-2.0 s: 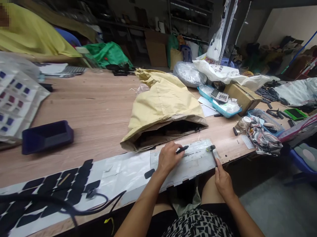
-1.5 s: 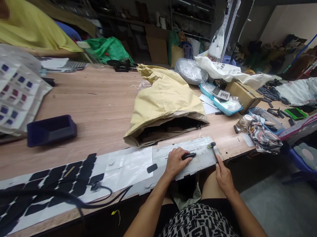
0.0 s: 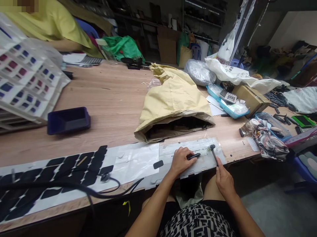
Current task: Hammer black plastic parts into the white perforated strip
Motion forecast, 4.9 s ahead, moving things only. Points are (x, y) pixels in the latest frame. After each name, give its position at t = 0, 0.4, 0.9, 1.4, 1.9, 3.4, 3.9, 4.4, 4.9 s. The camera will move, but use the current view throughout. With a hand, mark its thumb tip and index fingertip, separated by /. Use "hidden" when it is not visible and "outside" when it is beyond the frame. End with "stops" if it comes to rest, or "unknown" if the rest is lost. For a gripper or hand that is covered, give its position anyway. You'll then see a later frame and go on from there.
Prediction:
small hammer: (215, 156) (215, 156) (215, 156) (215, 156) (215, 157) (202, 163) (218, 155) stops
black plastic part: (193, 157) (198, 190) hidden hidden hidden hidden hidden hidden hidden
black plastic part: hidden hidden hidden hidden (189, 152) (192, 155) (193, 160) (192, 189) hidden
left hand: (195, 157)/(194, 156) (200, 191)/(197, 192) (197, 173)/(196, 173) (173, 123)/(170, 128) (191, 154)/(189, 153) (194, 157)/(195, 155) (196, 163)/(195, 162) (195, 193)/(194, 188) (195, 127)/(193, 126)
right hand: (218, 168)/(217, 157) (218, 169)/(217, 157) (218, 169)/(217, 157) (218, 169)/(217, 158) (218, 169)/(217, 157) (209, 175)/(205, 163) (221, 167)/(220, 156) stops

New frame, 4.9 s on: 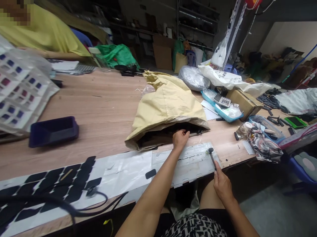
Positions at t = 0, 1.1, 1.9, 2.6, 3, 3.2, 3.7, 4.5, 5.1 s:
small hammer: (213, 159) (214, 160) (199, 166) (212, 159) stops
black plastic part: hidden (187, 161) (186, 161) (187, 164) (185, 199) hidden hidden hidden hidden
left hand: (189, 132)/(187, 131) (188, 163)/(188, 159) (188, 162)/(189, 159) (188, 168)/(189, 164) (187, 202)/(188, 195) (195, 201)/(197, 194) (175, 133)/(175, 129) (188, 162)/(188, 160) (187, 162)/(187, 159)
right hand: (217, 172)/(215, 161) (217, 173)/(215, 161) (206, 180)/(201, 168) (215, 171)/(214, 160) (215, 171)/(214, 160) stops

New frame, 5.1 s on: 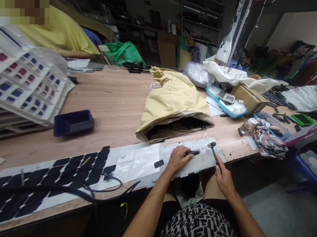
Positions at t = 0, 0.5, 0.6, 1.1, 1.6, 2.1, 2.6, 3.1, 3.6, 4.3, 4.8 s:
small hammer: (215, 155) (206, 157) (205, 158) (197, 162) (217, 153) (217, 153) (217, 153) (218, 153) (217, 154) (218, 154) (209, 157)
black plastic part: (192, 153) (192, 153) (192, 153) (191, 153) (193, 153) (190, 189) hidden hidden hidden hidden hidden
black plastic part: hidden hidden hidden hidden hidden hidden hidden hidden (184, 143) (190, 151) (190, 155)
left hand: (192, 154)/(191, 152) (191, 155)/(193, 151) (191, 155)/(193, 151) (190, 155)/(192, 154) (192, 156)/(193, 153) (190, 193)/(192, 188) (176, 133)/(177, 133) (174, 126)/(174, 129) (182, 144)/(181, 144) (192, 153)/(191, 150) (193, 157)/(192, 154)
right hand: (217, 166)/(217, 155) (211, 170)/(208, 158) (210, 171)/(207, 159) (204, 173)/(200, 161) (220, 164)/(219, 153) (220, 165)/(219, 154) (220, 165)/(219, 154) (220, 165)/(219, 154) (220, 165)/(219, 154) (220, 165)/(219, 154) (213, 169)/(211, 157)

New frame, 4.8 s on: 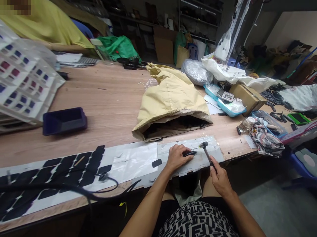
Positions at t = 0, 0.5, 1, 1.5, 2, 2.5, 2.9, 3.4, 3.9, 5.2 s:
small hammer: (208, 155) (202, 160) (203, 158) (221, 150) (221, 150) (221, 150) (220, 151) (221, 151) (204, 157) (217, 145)
black plastic part: (189, 153) (190, 154) (190, 153) (192, 164) (191, 185) hidden hidden hidden hidden hidden
black plastic part: hidden hidden hidden hidden hidden (202, 126) (201, 126) (192, 152) (192, 152) (196, 180)
left hand: (192, 156)/(191, 152) (192, 155)/(192, 152) (192, 155)/(192, 152) (196, 166)/(196, 164) (194, 189)/(194, 183) (203, 128)/(202, 126) (203, 129)/(201, 129) (193, 153)/(193, 150) (193, 153)/(193, 150) (196, 181)/(198, 178)
right hand: (213, 168)/(211, 156) (208, 171)/(204, 159) (209, 168)/(206, 157) (223, 160)/(223, 151) (223, 160)/(223, 151) (222, 161)/(223, 151) (222, 162)/(222, 152) (223, 161)/(223, 151) (209, 169)/(206, 157) (220, 155)/(219, 147)

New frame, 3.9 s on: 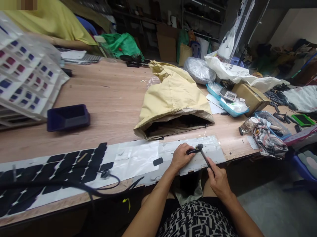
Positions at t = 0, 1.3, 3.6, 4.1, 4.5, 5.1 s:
small hammer: (205, 157) (218, 146) (218, 146) (217, 149) (206, 155) (202, 156)
black plastic part: (193, 151) (197, 180) hidden hidden hidden hidden
left hand: (193, 153)/(194, 150) (197, 181)/(198, 178) unknown
right hand: (210, 169)/(207, 157) (221, 155)/(220, 147) (220, 157)/(222, 147) (219, 160)/(219, 151) (211, 167)/(208, 156) (208, 167)/(206, 157)

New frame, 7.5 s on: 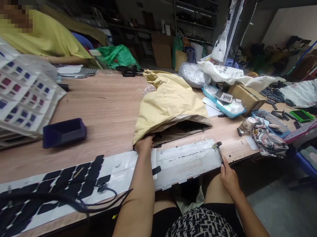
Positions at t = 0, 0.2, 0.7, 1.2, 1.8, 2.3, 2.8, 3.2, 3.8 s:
small hammer: (220, 154) (220, 154) (220, 154) (206, 157) (201, 161) (216, 154) stops
black plastic part: hidden (169, 144) (191, 153) (191, 153) (191, 153) (190, 153) (191, 191) hidden hidden
right hand: (223, 166)/(223, 157) (223, 166)/(223, 157) (223, 166)/(222, 157) (211, 169)/(208, 158) (208, 171)/(205, 160) (219, 166)/(220, 156) stops

